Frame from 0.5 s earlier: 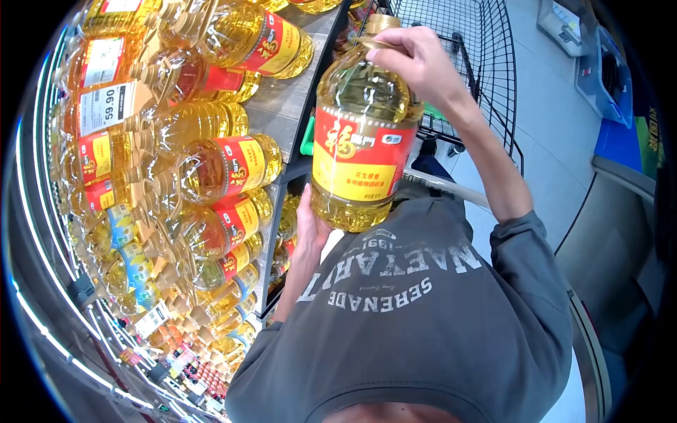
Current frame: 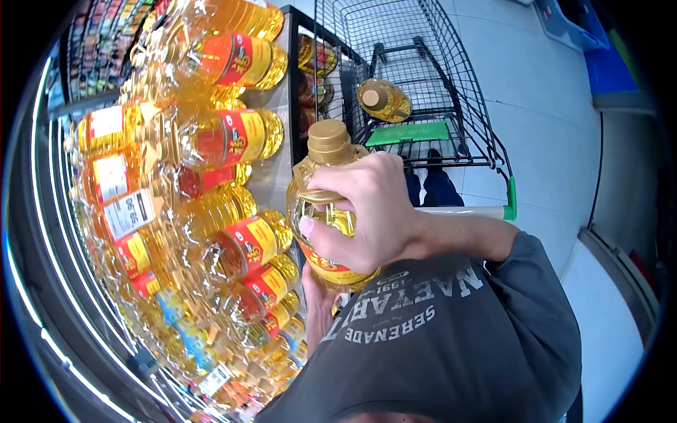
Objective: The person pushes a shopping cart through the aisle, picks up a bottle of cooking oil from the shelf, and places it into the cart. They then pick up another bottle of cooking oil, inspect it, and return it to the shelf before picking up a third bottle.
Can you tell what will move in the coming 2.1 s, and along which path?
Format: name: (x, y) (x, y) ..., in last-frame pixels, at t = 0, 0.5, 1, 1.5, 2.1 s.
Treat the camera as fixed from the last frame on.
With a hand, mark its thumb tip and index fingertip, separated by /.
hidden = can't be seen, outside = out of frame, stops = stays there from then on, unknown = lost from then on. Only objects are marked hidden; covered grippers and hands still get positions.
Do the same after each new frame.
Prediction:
large cooking oil bottle with red and yellow label: (336, 211) (364, 141) (386, 77) (398, 64) (411, 82)
left hand: (306, 258)/(323, 248) (295, 184)/(316, 177) (347, 100)/(371, 98) (389, 64)/(409, 62) (413, 81)/(423, 78)
right hand: (320, 223)/(331, 200) (418, 166)/(403, 116) outside/(413, 17) (389, 31)/(409, 50) (416, 93)/(427, 96)

